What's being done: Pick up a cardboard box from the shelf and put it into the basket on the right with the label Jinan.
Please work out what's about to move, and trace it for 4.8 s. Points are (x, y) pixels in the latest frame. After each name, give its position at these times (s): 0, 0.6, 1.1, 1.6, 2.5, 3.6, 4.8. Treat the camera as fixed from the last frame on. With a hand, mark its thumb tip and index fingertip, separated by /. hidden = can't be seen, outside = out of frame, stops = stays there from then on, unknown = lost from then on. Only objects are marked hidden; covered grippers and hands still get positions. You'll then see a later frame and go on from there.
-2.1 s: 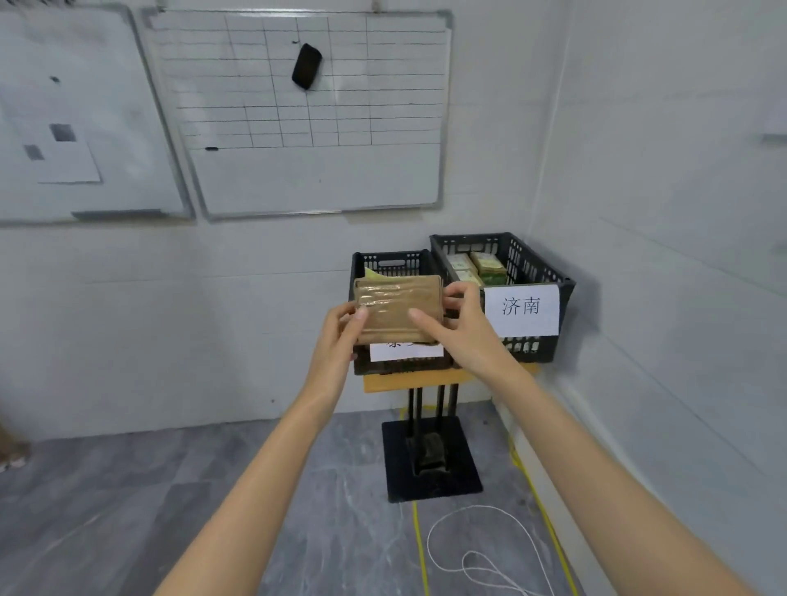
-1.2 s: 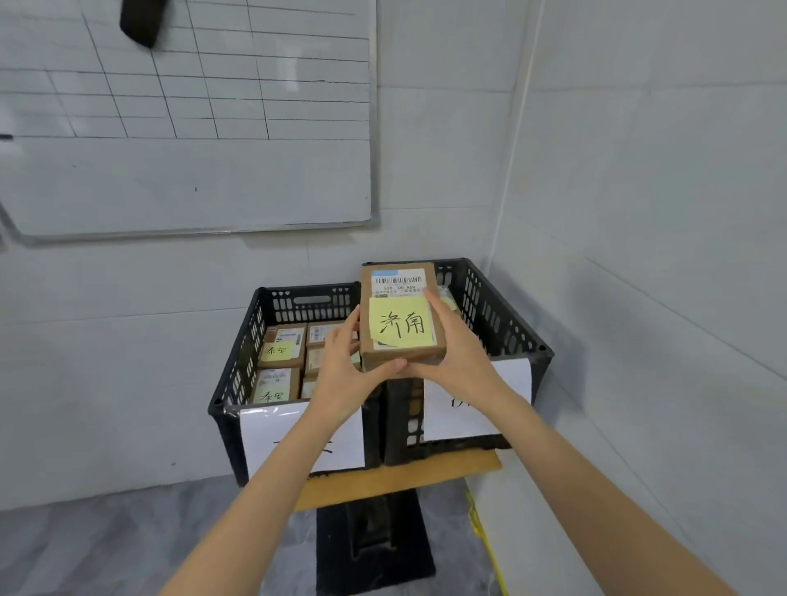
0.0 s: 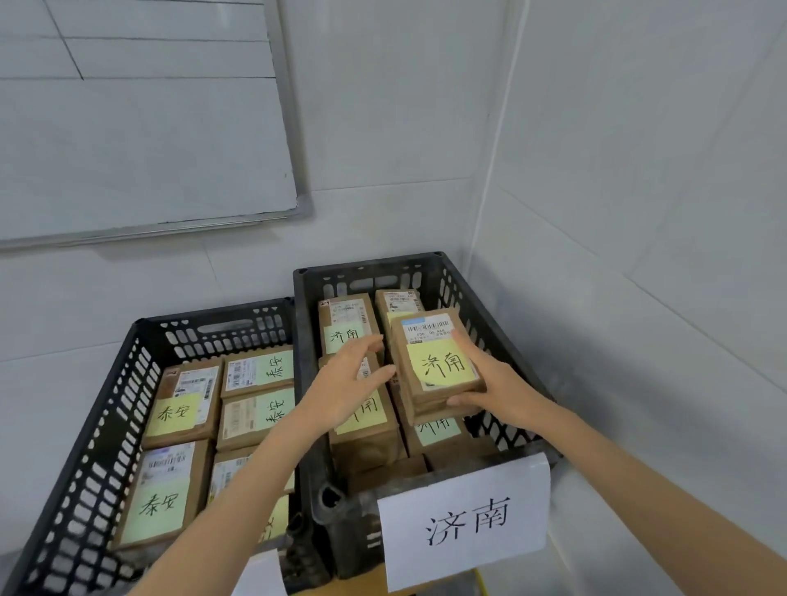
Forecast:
cardboard box with yellow Jinan note: (434, 358) (418, 384) (419, 387) (420, 386) (421, 365) stops
left hand: (392, 364)/(384, 332) (368, 354)/(366, 337) (365, 350)/(365, 334) (363, 348)/(362, 331) outside unknown
right hand: (452, 404)/(452, 328) (435, 417)/(430, 354) (434, 423)/(424, 360) (432, 402)/(426, 355) outside unknown

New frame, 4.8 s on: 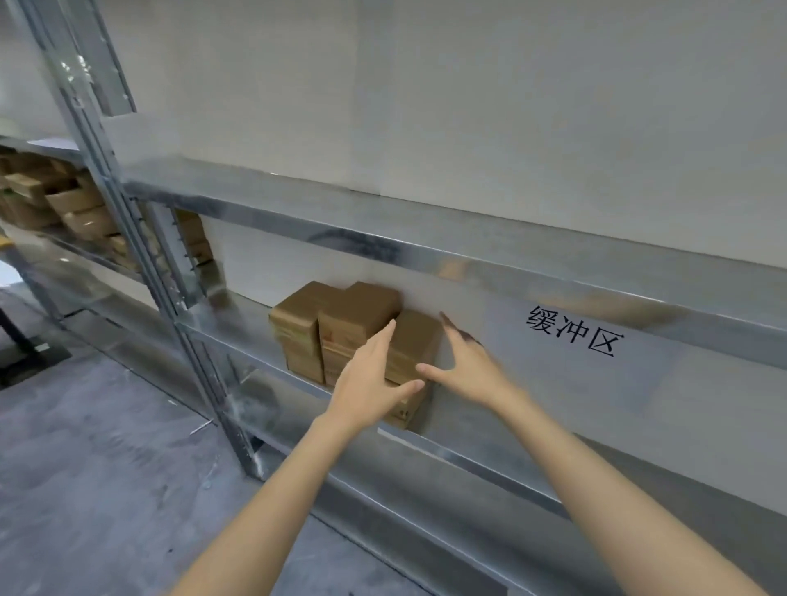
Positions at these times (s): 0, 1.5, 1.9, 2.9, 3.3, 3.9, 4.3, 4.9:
cardboard box with green Jinan note: (413, 345) (421, 345) (497, 376) hidden hidden hidden hidden hidden
left hand: (426, 378)/(392, 316) (408, 371)/(398, 320) (481, 345)/(471, 332) unknown
right hand: (416, 365)/(442, 308) (404, 372)/(432, 329) (477, 410)/(531, 347) unknown

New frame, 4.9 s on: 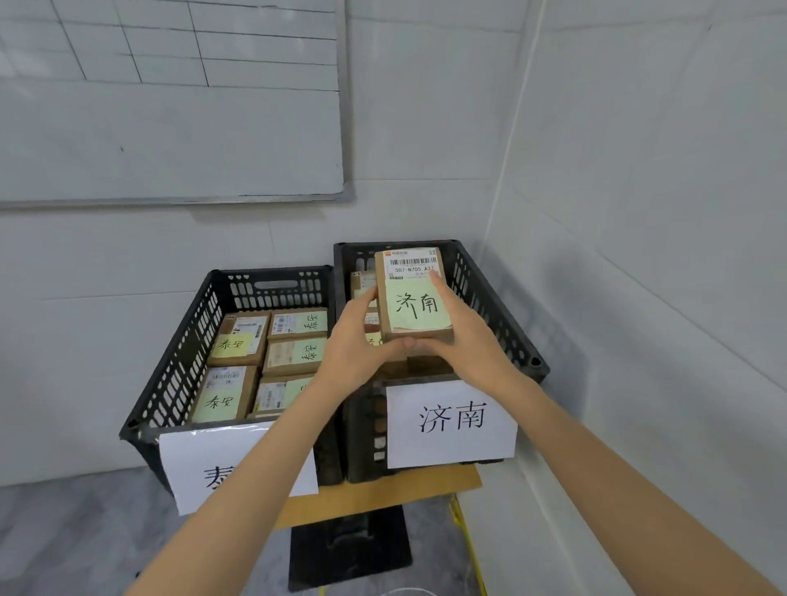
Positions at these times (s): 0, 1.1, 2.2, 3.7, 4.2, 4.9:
cardboard box with green Jinan note: (413, 299) (403, 309) (397, 355) (397, 379) (395, 371) (395, 371)
left hand: (415, 335)/(386, 279) (350, 289)/(345, 273) (351, 294)/(345, 283) (368, 288)/(356, 268) (373, 278)/(363, 254) (196, 325)/(153, 294)
right hand: (405, 339)/(430, 268) (439, 332)/(404, 290) (432, 363)/(385, 339) (433, 376)/(388, 366) (416, 316)/(400, 291) (248, 300)/(244, 273)

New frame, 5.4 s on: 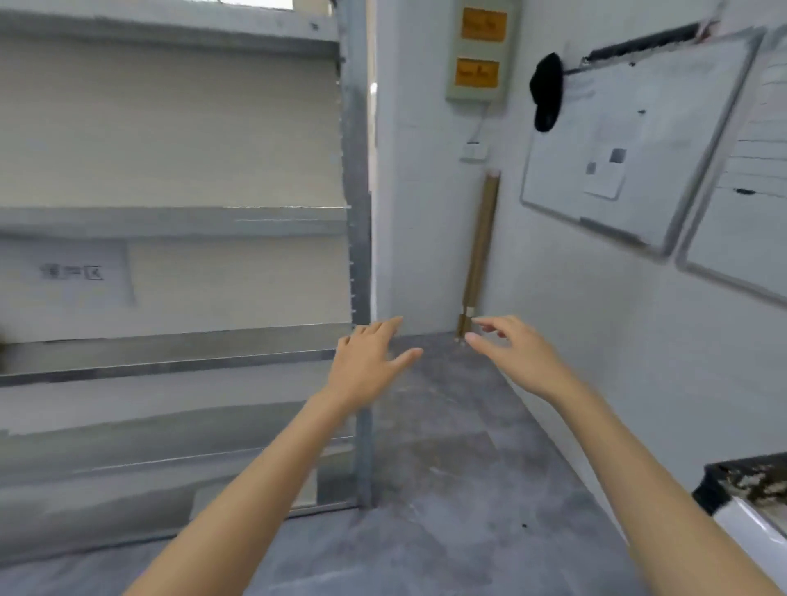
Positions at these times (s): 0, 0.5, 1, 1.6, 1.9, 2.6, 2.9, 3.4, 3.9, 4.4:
small printed cardboard box with yellow Jinan note: hidden outside outside outside outside outside outside (23, 325) (136, 326) (260, 427)
left hand: (419, 344)/(401, 312) (42, 320)/(12, 295) outside outside outside outside outside outside (109, 303)/(127, 309) (228, 390)/(272, 402)
right hand: (466, 340)/(471, 326) (127, 296)/(147, 276) outside outside outside outside outside outside/(27, 302) (77, 318)/(157, 297) (231, 417)/(283, 418)

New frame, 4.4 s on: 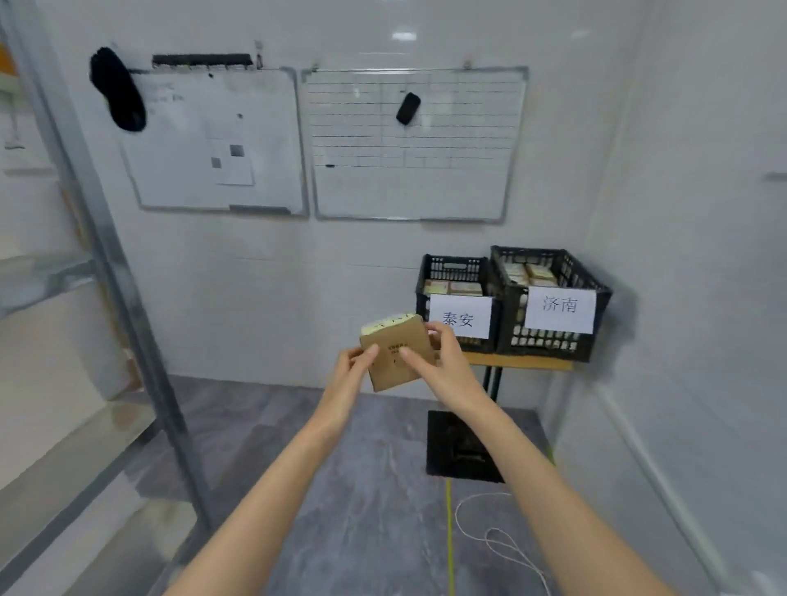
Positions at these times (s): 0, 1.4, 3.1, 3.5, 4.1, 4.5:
small printed cardboard box with yellow Jinan note: (397, 351) (561, 253) hidden hidden (571, 292) (570, 291)
left hand: (374, 345)/(373, 349) (561, 277)/(543, 255) (526, 265)/(525, 249) (529, 267)/(529, 250) (531, 267)/(531, 252) (533, 269)/(533, 255)
right hand: (398, 348)/(416, 323) (550, 282)/(566, 248) unknown

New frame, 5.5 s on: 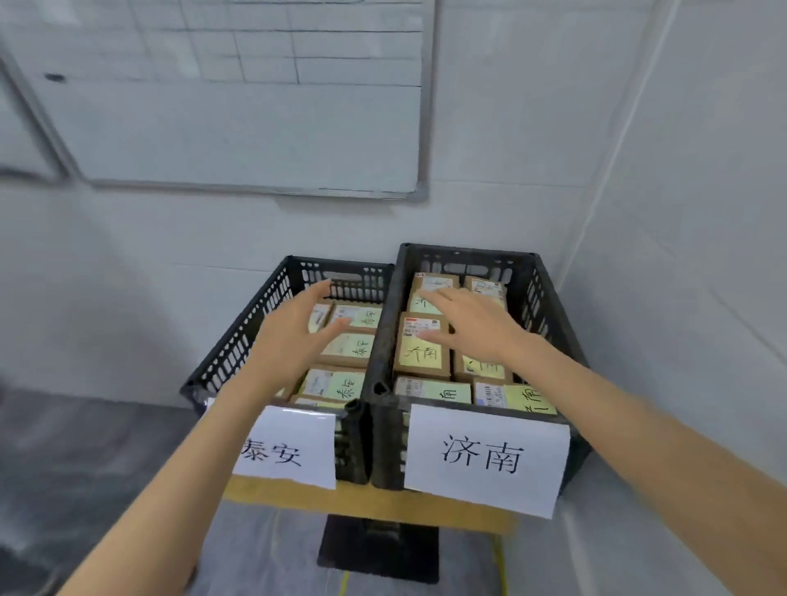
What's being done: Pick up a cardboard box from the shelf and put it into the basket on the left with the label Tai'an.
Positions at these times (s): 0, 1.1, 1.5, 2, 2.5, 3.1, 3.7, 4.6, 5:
right hand: (418, 330)/(417, 286) outside unknown

